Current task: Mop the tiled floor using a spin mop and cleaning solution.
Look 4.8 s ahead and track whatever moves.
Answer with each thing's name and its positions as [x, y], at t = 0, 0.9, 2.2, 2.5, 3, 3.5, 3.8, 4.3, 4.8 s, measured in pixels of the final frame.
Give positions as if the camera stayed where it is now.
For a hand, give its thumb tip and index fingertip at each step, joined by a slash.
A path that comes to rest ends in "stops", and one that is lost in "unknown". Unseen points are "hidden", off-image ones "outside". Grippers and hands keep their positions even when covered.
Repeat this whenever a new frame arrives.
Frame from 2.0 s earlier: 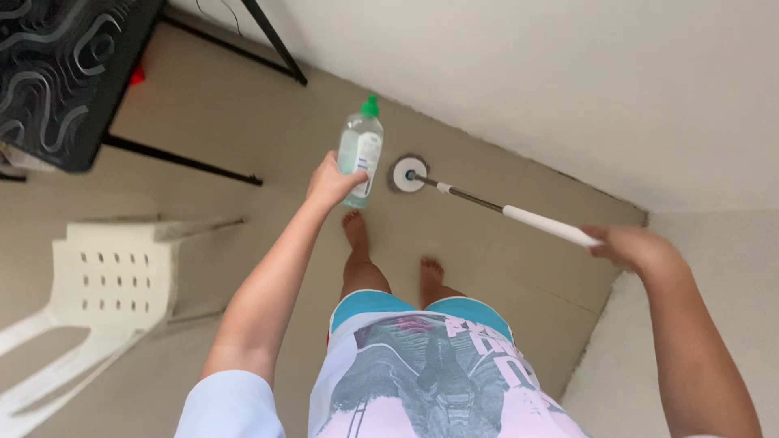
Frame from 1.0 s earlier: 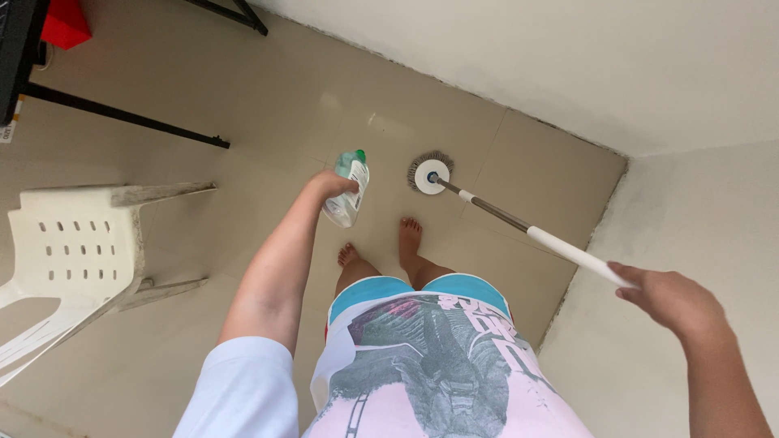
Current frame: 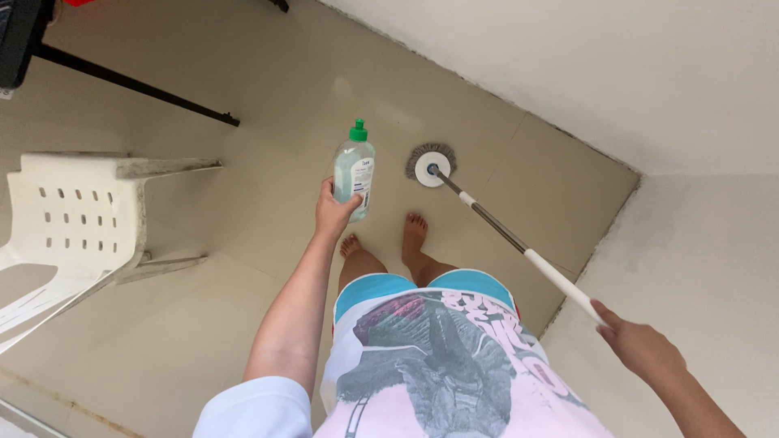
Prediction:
spin mop with white handle: [504, 232] [481, 223] [478, 233] [440, 175] [404, 145] [345, 117] [328, 111] [314, 115] [391, 144]
clear cleaning solution bottle with green cap: [354, 173] [351, 181] [337, 198] [343, 203] [306, 185] [109, 94] outside outside outside
left hand: [359, 198]/[336, 178] [360, 202]/[341, 188] [347, 218]/[329, 207] [352, 223]/[332, 207] [321, 202]/[298, 184] [144, 116]/[104, 95] [13, 45]/outside [27, 34]/outside [162, 122]/[136, 120]
right hand: [598, 326]/[592, 301] [558, 304]/[559, 282] [549, 318]/[548, 321] [502, 251]/[500, 246] [464, 216]/[464, 180] [387, 166]/[387, 136] [365, 168]/[369, 133] [346, 180]/[353, 144] [444, 216]/[448, 192]

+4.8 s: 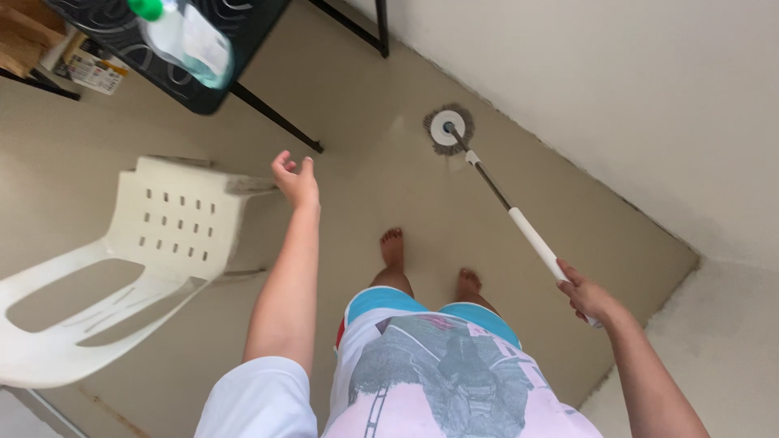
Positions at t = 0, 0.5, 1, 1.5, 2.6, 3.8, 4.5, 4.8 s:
spin mop with white handle: [508, 207] [575, 315] [563, 234] [568, 247] [571, 289] [556, 284] [546, 262] [561, 293]
left hand: [307, 158]/[284, 153] [422, 239]/[409, 231] [409, 267]/[397, 260] [428, 266]/[420, 260] [454, 272]/[449, 266] [453, 270]/[447, 263] [443, 275]/[437, 268] [445, 274]/[438, 267]
right hand: [559, 285]/[559, 261] outside/[653, 411] [627, 327]/[625, 300] [619, 339]/[615, 312] [627, 391]/[614, 377] [614, 382]/[602, 380] [602, 353]/[591, 351] [625, 392]/[612, 393]

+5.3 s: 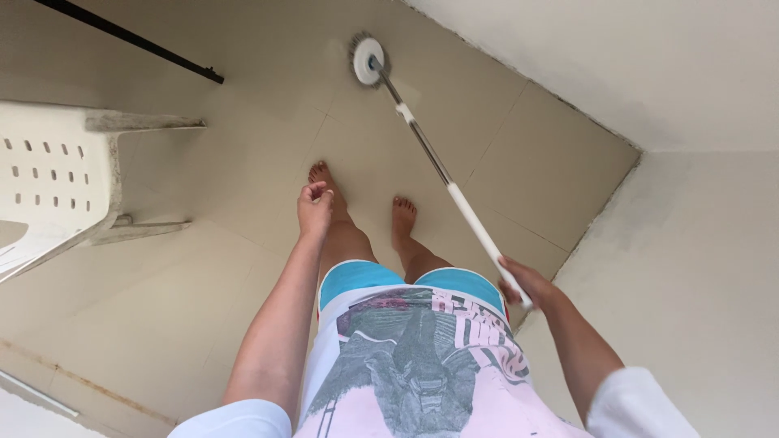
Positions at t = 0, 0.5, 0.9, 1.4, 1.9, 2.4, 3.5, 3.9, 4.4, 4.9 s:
spin mop with white handle: [441, 170] [435, 158] [466, 216] [445, 161] [475, 186] [448, 146] [402, 130] [388, 101] [254, 9] [375, 119]
left hand: [330, 190]/[324, 184] [326, 192]/[322, 185] [321, 192]/[315, 186] [315, 190]/[311, 184] [321, 193]/[316, 188] [289, 203]/[285, 197] [237, 182]/[234, 178] [221, 159]/[218, 155] [166, 161]/[163, 158] [181, 126]/[180, 122]
right hand: [502, 260]/[497, 267] [493, 250]/[488, 256] [521, 306]/[514, 306] [511, 257]/[511, 232] [553, 276]/[549, 249] [540, 224]/[535, 199] [500, 200]/[489, 173] [481, 161]/[472, 136] [352, 72]/[345, 49] [437, 210]/[438, 180]

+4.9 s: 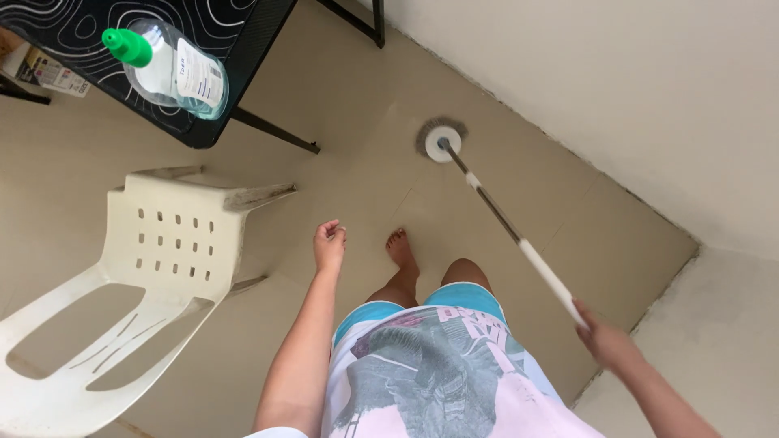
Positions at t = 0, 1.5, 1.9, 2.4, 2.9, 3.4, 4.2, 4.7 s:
spin mop with white handle: [508, 227] [379, 89] [499, 244] [394, 142] [458, 196] [473, 160] [566, 332] [545, 200]
left hand: [341, 228]/[337, 222] [315, 260]/[310, 255] [322, 249]/[318, 244] [323, 257]/[318, 252] [330, 248]/[325, 242] [341, 230]/[337, 225] [423, 271]/[418, 265] [431, 299]/[425, 291]
right hand: [577, 324]/[575, 295] [440, 158]/[438, 132] [585, 342]/[580, 311] [464, 209]/[459, 183] [534, 288]/[533, 263] [524, 251]/[528, 226] outside/[625, 431] [589, 278]/[589, 260]

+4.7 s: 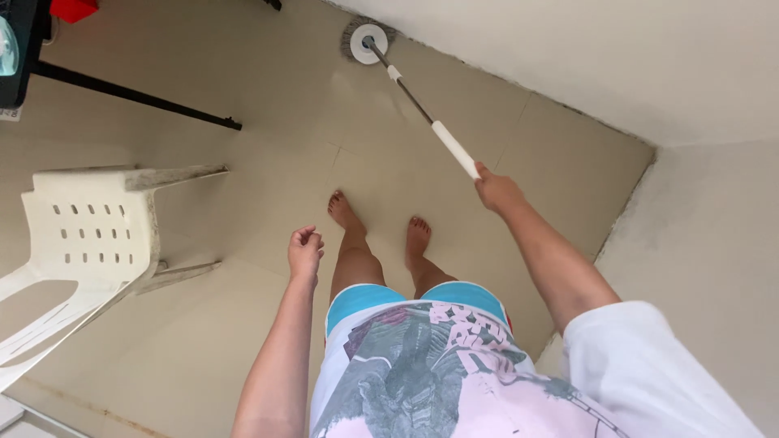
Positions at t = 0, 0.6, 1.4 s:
spin mop with white handle: [422, 111] [512, 258] [495, 269]
left hand: [318, 233]/[315, 227] [355, 222]/[352, 216] [346, 235]/[342, 229]
right hand: [482, 184]/[485, 167] [538, 382]/[548, 360] [537, 404]/[542, 379]

